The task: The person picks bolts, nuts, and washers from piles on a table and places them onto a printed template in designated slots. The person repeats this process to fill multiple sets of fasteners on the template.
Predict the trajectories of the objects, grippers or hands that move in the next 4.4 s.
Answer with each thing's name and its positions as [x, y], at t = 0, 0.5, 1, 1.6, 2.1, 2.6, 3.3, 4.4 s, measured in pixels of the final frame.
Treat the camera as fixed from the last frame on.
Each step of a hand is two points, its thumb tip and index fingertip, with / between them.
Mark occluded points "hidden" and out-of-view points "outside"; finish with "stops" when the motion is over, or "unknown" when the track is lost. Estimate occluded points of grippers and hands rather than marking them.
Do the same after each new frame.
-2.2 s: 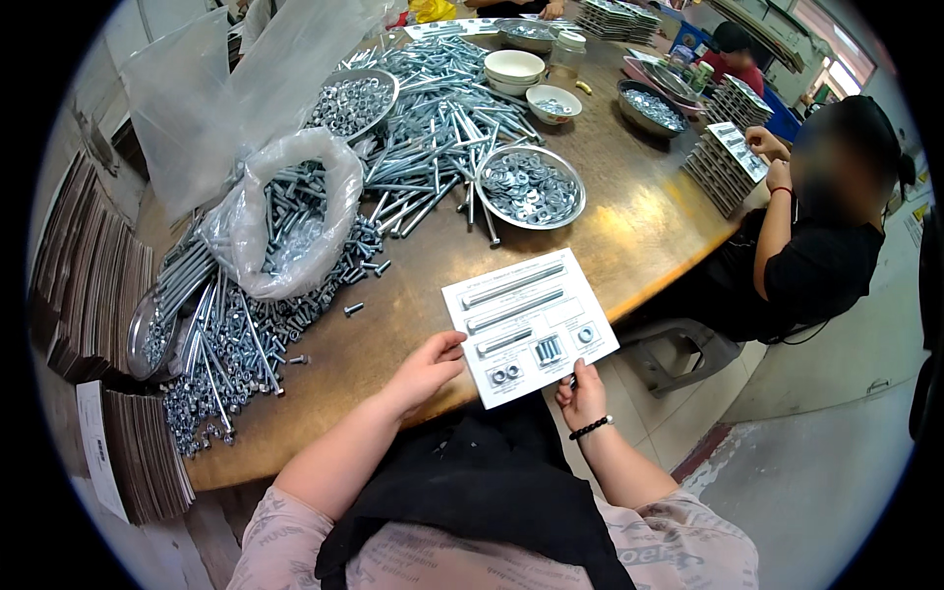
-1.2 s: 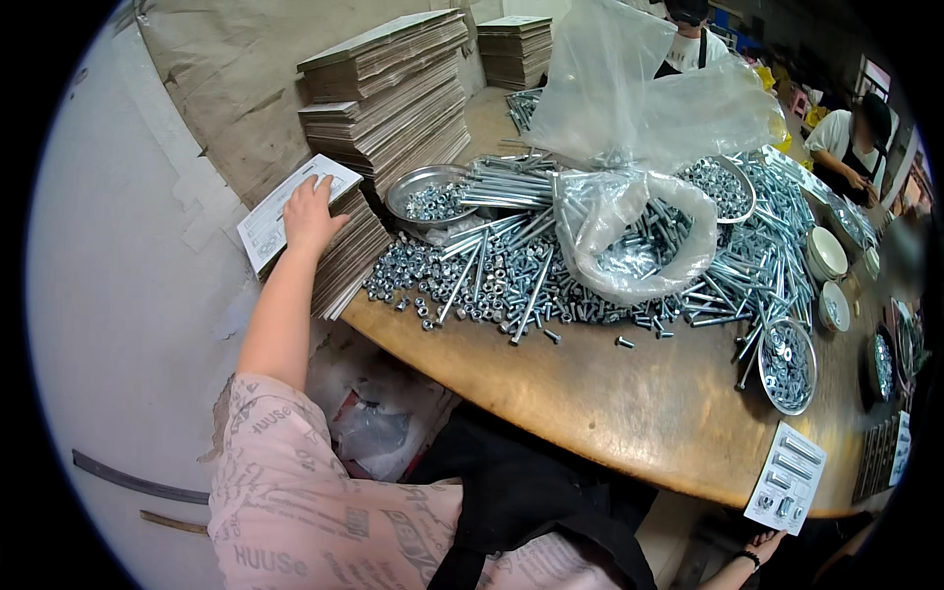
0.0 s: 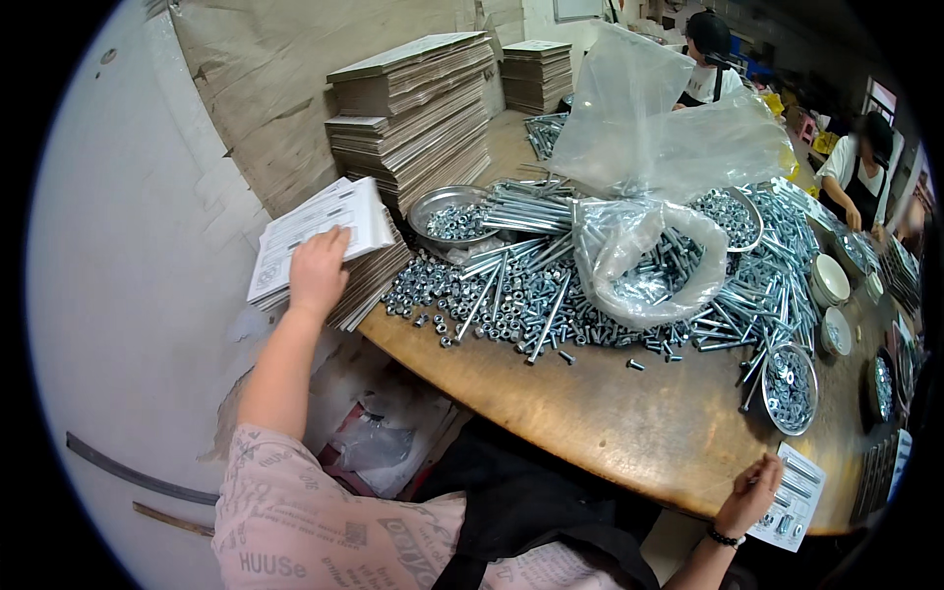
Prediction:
bunch of printed template cards: [317, 239] [623, 403] [624, 444] stops
small stack of steel washers: hidden hidden hidden hidden hidden hidden [704, 425] [656, 480]
left hand: [343, 269]/[349, 231] [617, 466]/[650, 453] [628, 512]/[658, 494] [638, 472]/[667, 448] [579, 460]/[608, 427] [587, 458]/[610, 428] [660, 445]/[685, 407] [647, 485]/[669, 475]
right hand: [772, 463]/[768, 454] [709, 464]/[686, 456] [716, 471]/[715, 464] [699, 448]/[661, 431] [762, 412]/[762, 405] [775, 414]/[775, 409] [715, 422]/[707, 420] [746, 464]/[729, 446]

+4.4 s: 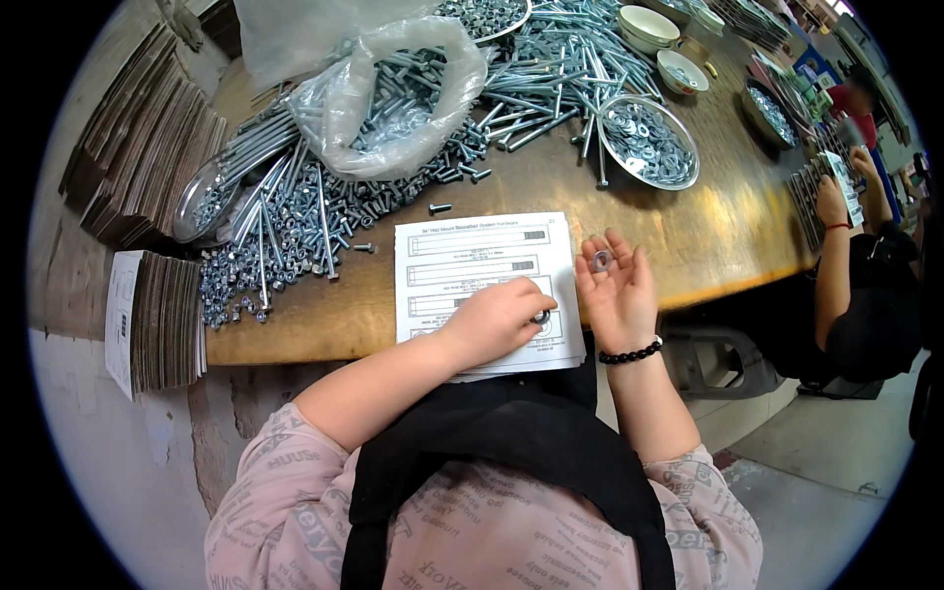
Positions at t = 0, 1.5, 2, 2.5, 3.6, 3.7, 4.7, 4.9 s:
few short steel bolts: hidden hidden [459, 209] [477, 337] [479, 334] stops
few short steel bolts: hidden hidden [510, 186] [480, 185] [490, 330] stops
left hand: [534, 327]/[550, 303] [451, 202]/[451, 187] [450, 224]/[454, 211] [470, 345]/[483, 318] [488, 353]/[489, 315] [489, 351]/[490, 314] [333, 292]/[313, 276] [275, 305]/[257, 300]
right hand: [639, 245]/[604, 234] [484, 170]/[480, 170] [507, 191]/[509, 190] [489, 183]/[496, 179] [507, 312]/[504, 307] [507, 314]/[506, 310] [541, 294]/[541, 277] [541, 288]/[541, 276]

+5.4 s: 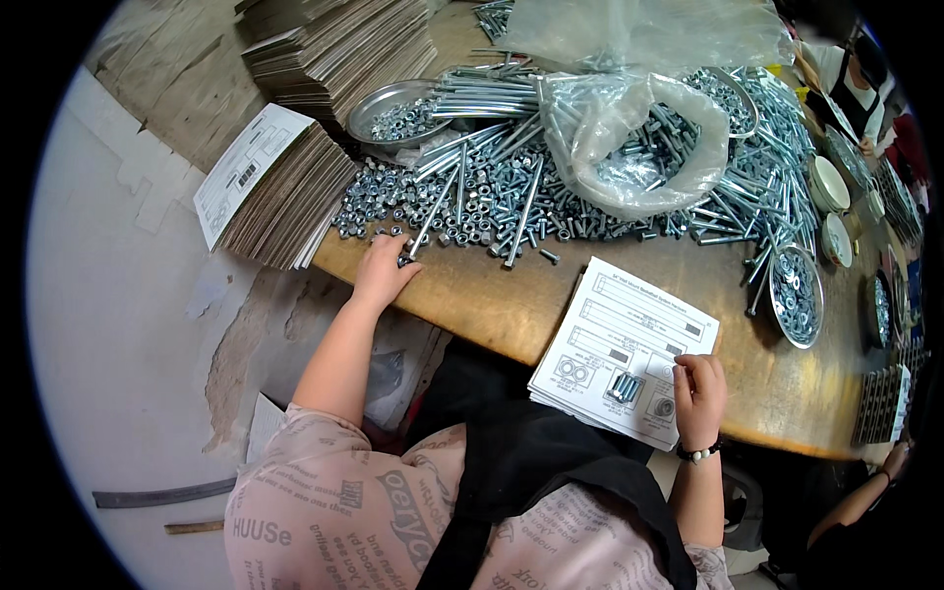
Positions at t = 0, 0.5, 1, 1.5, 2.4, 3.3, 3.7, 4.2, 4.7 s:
pair of hex nuts: [401, 260] [450, 293] [511, 333] [580, 376] hidden hidden [573, 372] stops
long steel bolt: [524, 212] [524, 212] [524, 212] [524, 212] [524, 212] [524, 212] [527, 196] [650, 297] [649, 309]
left hand: [415, 267]/[407, 241] [420, 265]/[418, 248] [551, 369]/[571, 353] [569, 388]/[587, 366] [657, 561]/[655, 548] [665, 510]/[674, 501] [523, 237]/[507, 223] [618, 301]/[618, 290] [592, 290]/[600, 273]
right hand: [678, 370]/[682, 364] [679, 368]/[682, 363] [678, 369]/[683, 363] [674, 376]/[677, 370] [541, 397]/[530, 392] [570, 403]/[553, 398] [687, 366]/[681, 365] [712, 342]/[715, 336] [698, 340]/[700, 332]

